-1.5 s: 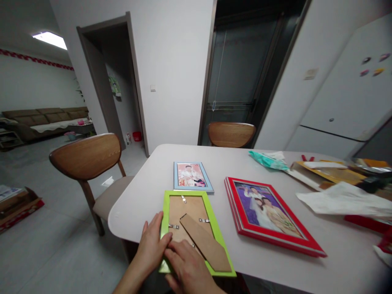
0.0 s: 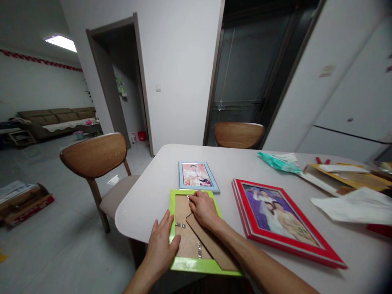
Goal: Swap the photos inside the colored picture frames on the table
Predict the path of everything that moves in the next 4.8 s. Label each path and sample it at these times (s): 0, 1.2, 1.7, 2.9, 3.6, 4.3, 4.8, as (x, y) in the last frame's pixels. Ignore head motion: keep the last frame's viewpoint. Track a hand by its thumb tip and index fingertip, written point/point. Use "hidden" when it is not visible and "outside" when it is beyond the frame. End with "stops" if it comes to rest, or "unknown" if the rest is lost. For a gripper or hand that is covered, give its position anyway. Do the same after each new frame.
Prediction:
lime green picture frame: (200, 229) (200, 229) (200, 229) (205, 225) (205, 228) stops
larger brown backing board with stand: (197, 230) (197, 230) (197, 230) (151, 220) (144, 216) stops
blue photo of woman in yellow dress: hidden hidden hidden (204, 224) (170, 213) (169, 222) (172, 219)
left hand: (175, 235)/(173, 216) (176, 235)/(175, 216) (179, 235)/(177, 216) (138, 217)/(135, 203) (159, 220)/(157, 201) (146, 232)/(145, 219) (162, 221)/(166, 213)
right hand: (190, 200)/(188, 201) (204, 255)/(197, 252) (207, 237)/(201, 221) (226, 215)/(222, 195) (227, 216)/(223, 197) (208, 219)/(204, 208) (190, 225)/(184, 212)

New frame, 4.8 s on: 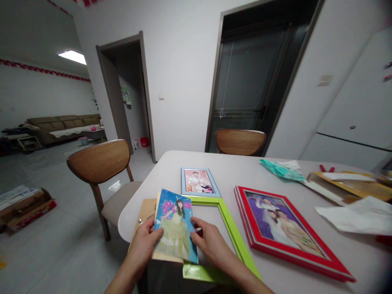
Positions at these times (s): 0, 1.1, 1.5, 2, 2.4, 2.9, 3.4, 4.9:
larger brown backing board with stand: (147, 219) (147, 219) (147, 219) (147, 219) (147, 219) (163, 223) (210, 232) (204, 232)
blue photo of woman in yellow dress: (175, 225) (213, 232) (211, 232) (209, 233) (209, 233) (209, 233) hidden hidden
left hand: (166, 227)/(169, 219) (204, 278)/(199, 240) (204, 266)/(202, 242) (215, 291)/(211, 252) (155, 265)/(160, 232) (154, 249)/(156, 229) (204, 265)/(206, 246) (194, 277)/(193, 262)
right hand: (193, 232)/(187, 219) (224, 223)/(219, 204) (221, 216)/(218, 209) (219, 219)/(219, 207) (180, 242)/(178, 227) (181, 249)/(173, 226) (235, 257)/(223, 243) (222, 224)/(219, 230)

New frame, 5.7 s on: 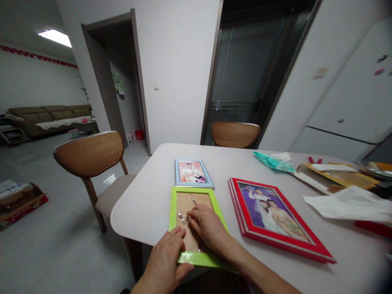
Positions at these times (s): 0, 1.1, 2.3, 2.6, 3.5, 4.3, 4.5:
lime green picture frame: (198, 225) (198, 225) (216, 201) (273, 198) (270, 209) stops
blue photo of woman in yellow dress: hidden hidden (215, 200) (270, 196) (270, 207) stops
light blue picture frame: (192, 173) (192, 173) (192, 173) (192, 173) (198, 171) (193, 210) (196, 215)
pink portrait photo with cream insert sheet: (192, 172) (192, 172) (192, 172) (192, 172) (196, 171) (192, 208) (194, 212)
left hand: (187, 269)/(188, 245) (188, 275)/(188, 240) (227, 224)/(212, 204) (275, 227)/(260, 215) (199, 198)/(195, 184) (212, 261)/(211, 239) (210, 253)/(211, 238)
right hand: (191, 217)/(188, 219) (190, 197)/(191, 201) (236, 201)/(232, 190) (300, 193)/(291, 182) (250, 200)/(240, 192) (217, 219)/(215, 203) (221, 210)/(219, 195)

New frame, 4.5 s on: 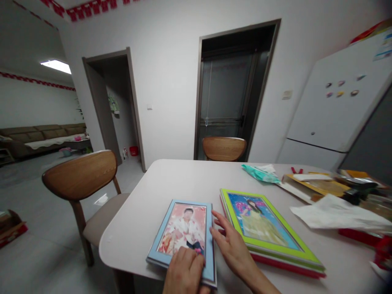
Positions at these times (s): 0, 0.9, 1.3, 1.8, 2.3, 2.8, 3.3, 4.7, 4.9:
light blue picture frame: (185, 235) (176, 237) (181, 237) (181, 237) (181, 237) (181, 237) (181, 237) (187, 231) (186, 229)
smaller brown backing board with stand: hidden (175, 234) (181, 234) (181, 234) (181, 234) (181, 234) (181, 234) (134, 233) (132, 232)
left hand: (203, 277)/(204, 260) (164, 272)/(161, 248) (170, 275)/(168, 265) (171, 287)/(169, 269) (174, 290)/(171, 267) (175, 287)/(171, 268) (176, 284)/(173, 264) (148, 237)/(145, 221) (192, 257)/(187, 227)
right hand: (212, 227)/(210, 212) (186, 260)/(180, 246) (178, 259)/(174, 257) (167, 230)/(167, 233) (182, 211)/(181, 211) (204, 229)/(199, 231) (195, 236)/(192, 231) (207, 225)/(208, 206) (201, 222)/(205, 202)

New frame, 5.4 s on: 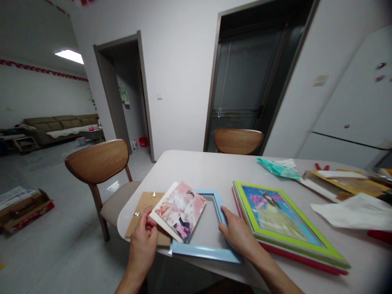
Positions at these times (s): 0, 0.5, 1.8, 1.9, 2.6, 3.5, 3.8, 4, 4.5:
smaller brown backing board with stand: (148, 211) (148, 211) (148, 211) (148, 211) (149, 214) (197, 219) (203, 217) (196, 218) (196, 218)
pink portrait photo with cream insert sheet: (180, 212) (183, 214) (206, 220) (206, 219) (201, 219) hidden hidden hidden hidden
left hand: (157, 223)/(154, 209) (164, 235)/(172, 214) (195, 253)/(193, 230) (196, 255)/(195, 233) (161, 240)/(161, 220) (191, 249)/(192, 230) (196, 242)/(198, 236) (200, 254)/(200, 241) (191, 256)/(192, 242)
right hand: (224, 221)/(221, 206) (214, 218)/(211, 206) (220, 206)/(213, 197) (218, 206)/(212, 197) (196, 214)/(195, 206) (221, 237)/(212, 221) (222, 236)/(215, 226) (220, 238)/(213, 229) (201, 249)/(194, 245)

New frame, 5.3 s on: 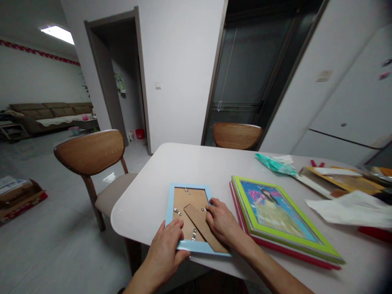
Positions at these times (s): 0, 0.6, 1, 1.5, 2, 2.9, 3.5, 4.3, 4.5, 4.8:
lime green picture frame: (274, 211) (274, 211) (274, 211) (274, 211) (274, 211) (274, 211) (250, 218) (202, 192) stops
light blue picture frame: (194, 216) (194, 216) (194, 216) (194, 216) (190, 222) (296, 204) (250, 192) (200, 169) stops
pink portrait photo with cream insert sheet: hidden hidden hidden hidden hidden (284, 201) (246, 191) (200, 169) stops
red frame with wedding photo: (277, 248) (277, 248) (277, 248) (277, 248) (277, 248) (277, 248) (248, 227) (202, 198) stops
left hand: (186, 254)/(186, 241) (185, 255)/(187, 227) (185, 256)/(185, 228) (186, 262)/(185, 233) (181, 256)/(181, 227) (267, 221)/(252, 196) (228, 211)/(219, 194) (184, 172)/(173, 158) (213, 161)/(189, 128) (207, 172)/(191, 151)
right hand: (208, 211)/(205, 215) (178, 211)/(175, 213) (184, 201)/(181, 203) (188, 190)/(188, 192) (198, 187)/(197, 186) (306, 201)/(303, 191) (271, 203)/(260, 196) (211, 171)/(217, 150) (211, 165)/(216, 130) (214, 174)/(210, 153)

